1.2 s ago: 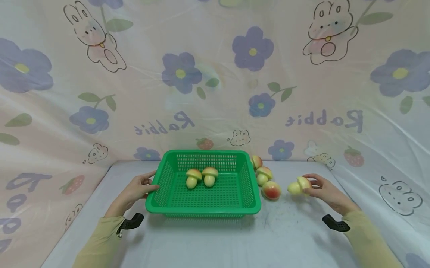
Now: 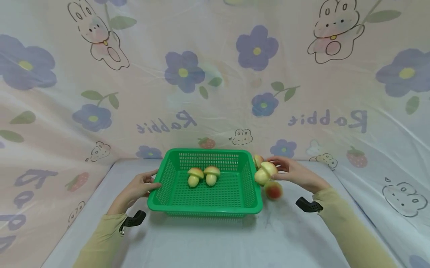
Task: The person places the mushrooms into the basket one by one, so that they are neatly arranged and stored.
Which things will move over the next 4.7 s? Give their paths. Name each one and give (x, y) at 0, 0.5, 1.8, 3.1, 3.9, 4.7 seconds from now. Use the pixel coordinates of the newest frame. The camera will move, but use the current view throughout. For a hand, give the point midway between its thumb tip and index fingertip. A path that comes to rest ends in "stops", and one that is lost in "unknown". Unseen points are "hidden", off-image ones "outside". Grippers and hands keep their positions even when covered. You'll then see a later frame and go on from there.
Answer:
toy mushroom: (265, 173) (247, 172) (229, 175) stops
right hand: (270, 170) (250, 170) (231, 171) (229, 174) (230, 172) (231, 166)

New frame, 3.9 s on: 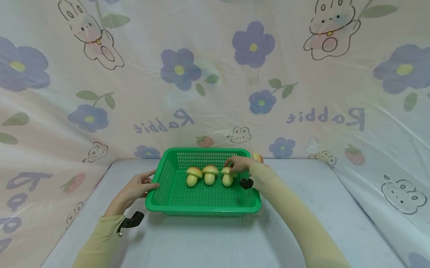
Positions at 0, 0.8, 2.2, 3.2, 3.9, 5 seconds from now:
right hand: (228, 171) (230, 165) (276, 173) (275, 187) (278, 188) (278, 190)

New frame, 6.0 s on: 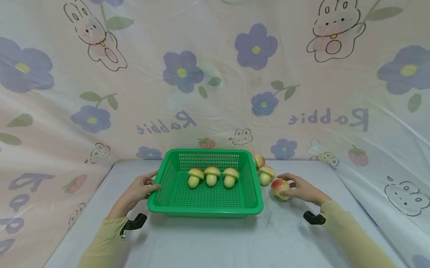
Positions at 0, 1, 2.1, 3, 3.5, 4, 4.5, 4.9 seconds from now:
toy mushroom with reddish cap: (280, 189) (284, 180) (260, 166) (223, 172) (209, 179) (201, 190) (199, 195) (200, 197)
right hand: (282, 186) (286, 179) (262, 164) (222, 169) (208, 175) (200, 184) (199, 188) (199, 191)

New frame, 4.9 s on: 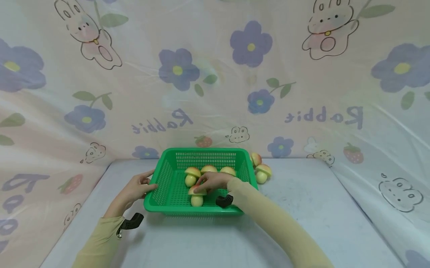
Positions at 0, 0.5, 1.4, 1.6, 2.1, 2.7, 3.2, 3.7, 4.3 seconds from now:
right hand: (196, 191) (194, 190) (192, 190) (193, 189) (199, 179) (214, 167) (237, 159) (265, 155) (280, 165)

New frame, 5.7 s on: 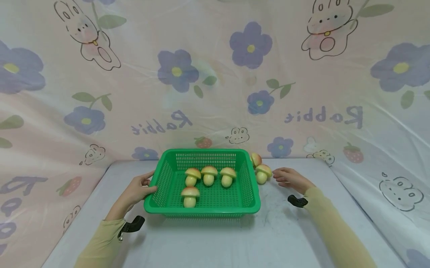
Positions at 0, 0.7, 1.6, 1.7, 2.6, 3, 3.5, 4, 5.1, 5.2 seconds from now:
toy mushroom: (262, 173) (262, 172) (263, 173) (263, 173) (264, 175) (271, 179) (285, 181) (282, 172) (245, 169) (240, 171)
right hand: (277, 173) (270, 168) (265, 167) (265, 167) (267, 170) (273, 174) (287, 174) (285, 165) (246, 162) (240, 164)

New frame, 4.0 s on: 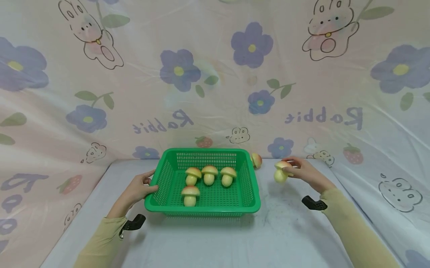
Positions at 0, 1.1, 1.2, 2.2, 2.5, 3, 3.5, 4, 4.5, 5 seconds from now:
toy mushroom: (282, 171) (245, 167) (240, 169) (214, 189) (213, 192) (211, 195) stops
right hand: (285, 165) (247, 161) (241, 163) (212, 184) (210, 187) (209, 191) (208, 191) (207, 192) (210, 188) (222, 169)

